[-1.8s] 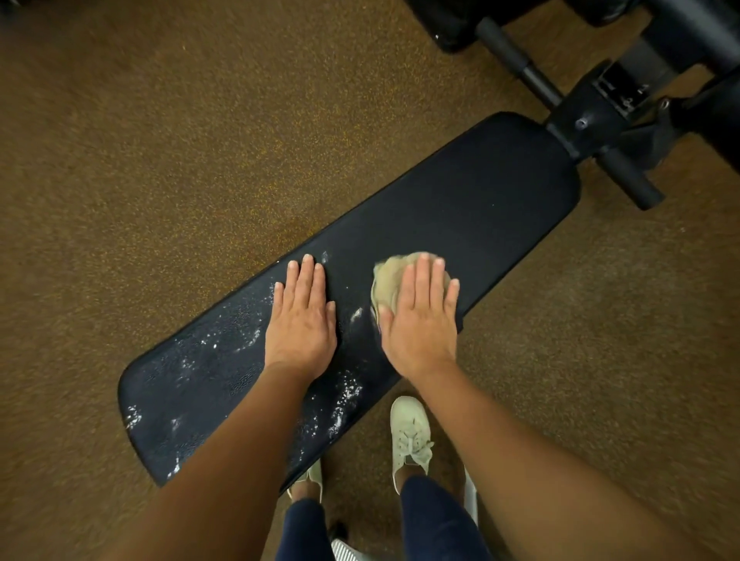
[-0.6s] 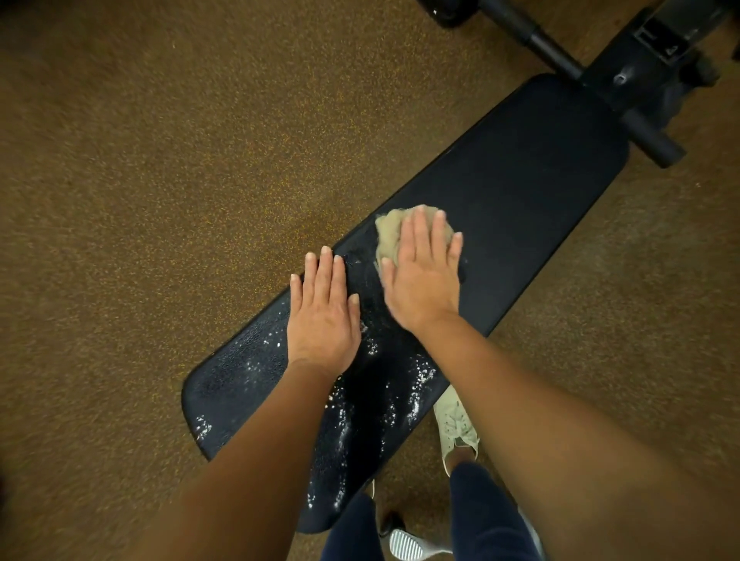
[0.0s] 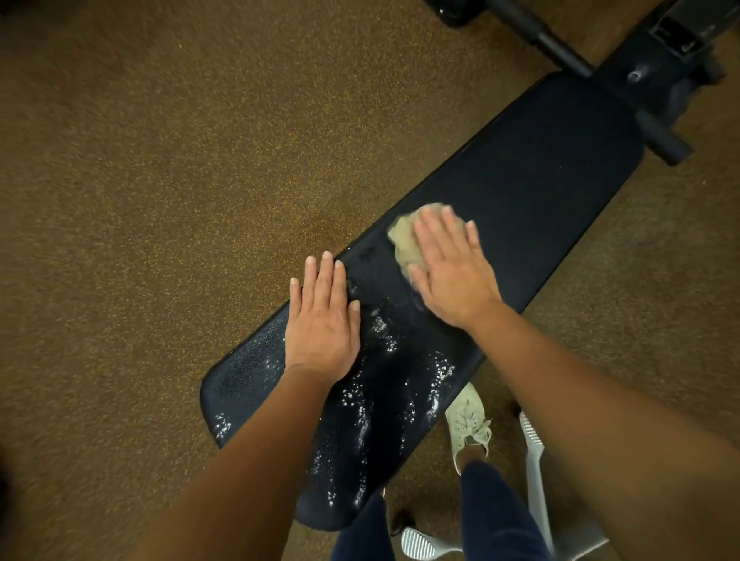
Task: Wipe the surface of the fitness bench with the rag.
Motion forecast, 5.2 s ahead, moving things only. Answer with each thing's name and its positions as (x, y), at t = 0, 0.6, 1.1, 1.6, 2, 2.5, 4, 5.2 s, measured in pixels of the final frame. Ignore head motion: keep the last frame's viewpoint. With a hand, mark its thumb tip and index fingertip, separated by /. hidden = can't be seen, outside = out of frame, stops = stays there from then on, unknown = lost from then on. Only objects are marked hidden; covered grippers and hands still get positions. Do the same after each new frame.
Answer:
beige and navy cleaning rag: (427, 243) (385, 248) (387, 250) (393, 228) (367, 246) (395, 222) (386, 234) (374, 253)
left hand: (352, 299)/(332, 260) (344, 300)/(324, 262) (343, 299)/(323, 261) (345, 299)/(324, 261) (341, 301)/(312, 265) (340, 300)/(309, 265) (332, 308)/(301, 275) (315, 323)/(291, 288)
right hand: (413, 265)/(421, 221) (369, 271)/(377, 229) (379, 277)/(378, 234) (383, 250)/(381, 213) (362, 267)/(354, 232) (381, 225)/(382, 197) (376, 241)/(370, 212) (360, 267)/(363, 228)

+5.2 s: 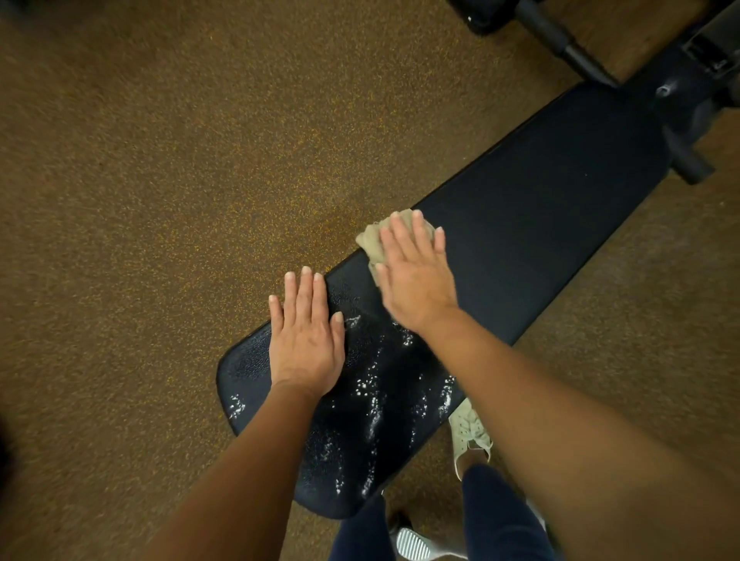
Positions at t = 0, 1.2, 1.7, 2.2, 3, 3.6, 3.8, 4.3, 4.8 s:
beige and navy cleaning rag: (397, 248) (407, 289) (403, 326) (460, 321) (482, 320) (449, 358) (475, 335) (443, 364) (459, 373)
left hand: (335, 312)/(312, 276) (342, 320)/(319, 282) (343, 325)/(320, 287) (344, 330)/(321, 291) (347, 330)/(331, 288) stops
right hand: (382, 259)/(387, 222) (385, 305)/(402, 268) (397, 353)/(402, 310) (447, 330)/(462, 288) (465, 319)/(492, 287) (437, 377)/(455, 335) (448, 333)/(483, 307) (422, 375)/(455, 343) (440, 370)/(482, 361)

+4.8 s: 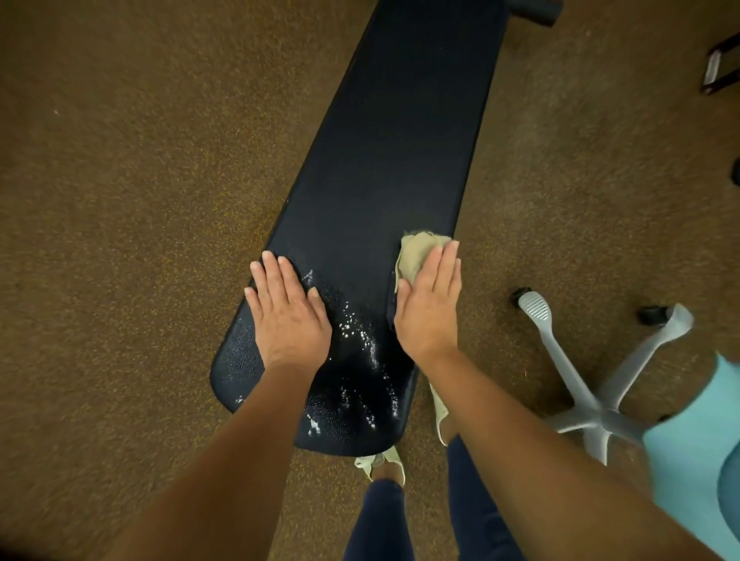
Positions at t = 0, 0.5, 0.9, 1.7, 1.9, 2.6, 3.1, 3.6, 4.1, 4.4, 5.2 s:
beige and navy cleaning rag: (422, 272) (425, 267) (420, 295) (416, 289) (394, 310) (373, 294) (353, 325) (381, 326) (411, 304) (401, 335) (399, 365)
left hand: (308, 290)/(276, 261) (309, 291)/(276, 260) (310, 296)/(279, 266) (309, 299)/(277, 268) (309, 300)/(277, 269) (303, 321)/(279, 282) (301, 323)/(280, 283) (294, 325)/(279, 283) stops
right hand: (404, 276)/(437, 252) (411, 270)/(454, 246) (404, 300)/(445, 273) (399, 297)/(424, 258) (379, 331)/(389, 285) (349, 305)/(370, 265) (336, 347)/(346, 302) (366, 336)/(381, 294) (396, 304)/(429, 275) (384, 337)/(420, 310) (381, 369)/(419, 344)

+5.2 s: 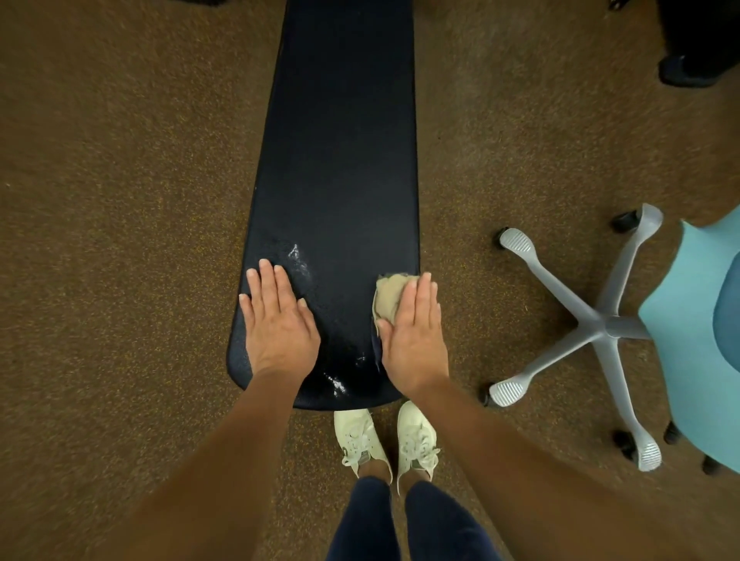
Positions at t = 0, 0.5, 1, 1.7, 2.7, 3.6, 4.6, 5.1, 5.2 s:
beige and navy cleaning rag: (401, 310) (403, 286) (386, 251) (375, 311) (384, 327) (387, 339) (407, 290) (406, 326) (405, 339)
right hand: (385, 317)/(414, 287) (387, 296)/(414, 261) (373, 256)/(388, 216) (361, 325)/(372, 282) (359, 338)/(384, 301) (368, 350)/(391, 313) (394, 296)/(428, 270) (396, 332)/(432, 313) (394, 343)/(431, 325)

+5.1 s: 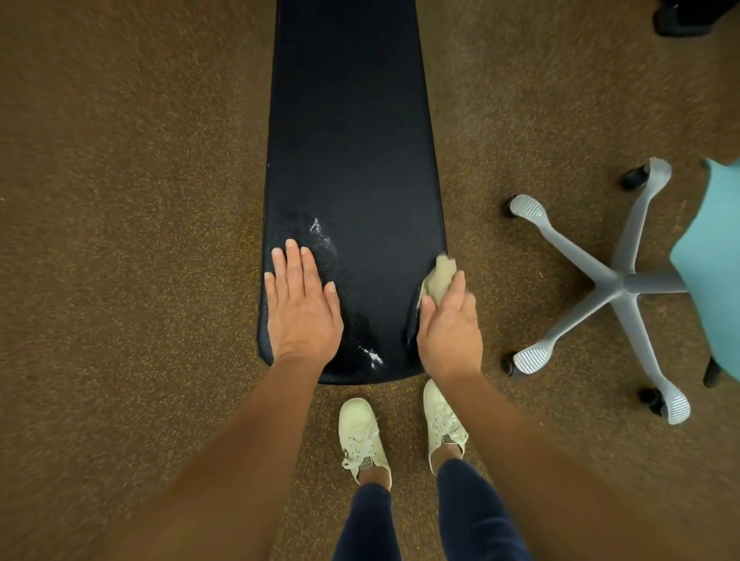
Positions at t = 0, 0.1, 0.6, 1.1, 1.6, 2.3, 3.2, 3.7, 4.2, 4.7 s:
beige and navy cleaning rag: (437, 291) (437, 304) (424, 298) (390, 286) (362, 291) (358, 310) (331, 287) (328, 276) (318, 250) (305, 230)
left hand: (325, 282)/(297, 251) (324, 283)/(297, 249) (325, 283)/(297, 249) (320, 282)/(297, 248) (308, 282)/(296, 249) (407, 321)/(394, 284) (368, 291)/(339, 258) (362, 289)/(340, 253) (346, 261)/(328, 224) (325, 239)/(300, 206)
right hand: (428, 297)/(462, 275) (427, 309)/(462, 288) (403, 306)/(437, 275) (360, 298)/(389, 261) (339, 316)/(349, 271) (418, 283)/(413, 256) (395, 284)/(403, 248) (387, 288)/(400, 247) (385, 288)/(400, 247) (383, 282)/(401, 237)

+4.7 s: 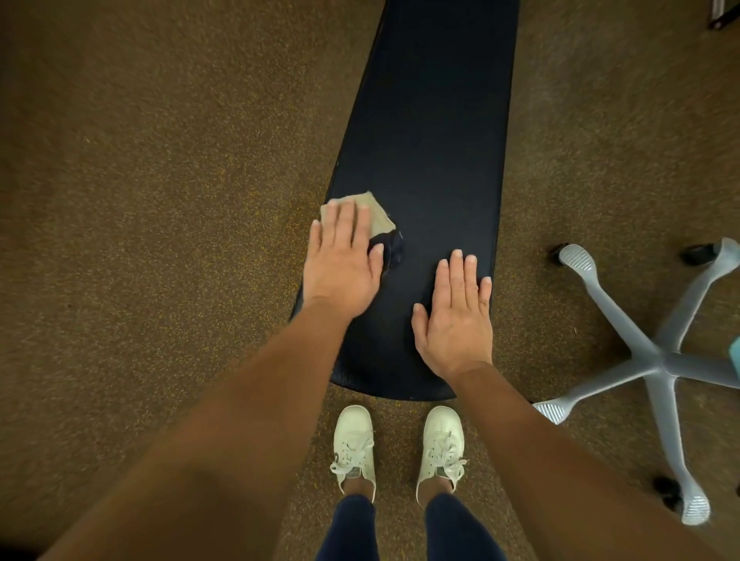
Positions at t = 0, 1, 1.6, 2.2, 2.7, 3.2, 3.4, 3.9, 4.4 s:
beige and navy cleaning rag: (357, 234) (362, 215) (373, 208) (348, 214) (347, 219) (336, 234) (319, 296) (319, 295) (314, 299)
left hand: (375, 247)/(358, 210) (393, 223)/(362, 188) (390, 220)/(371, 179) (362, 223)/(323, 201) (359, 228)/(318, 202) (355, 244)/(312, 219) (332, 300)/(287, 285) (338, 296)/(293, 281) (331, 290)/(286, 281)

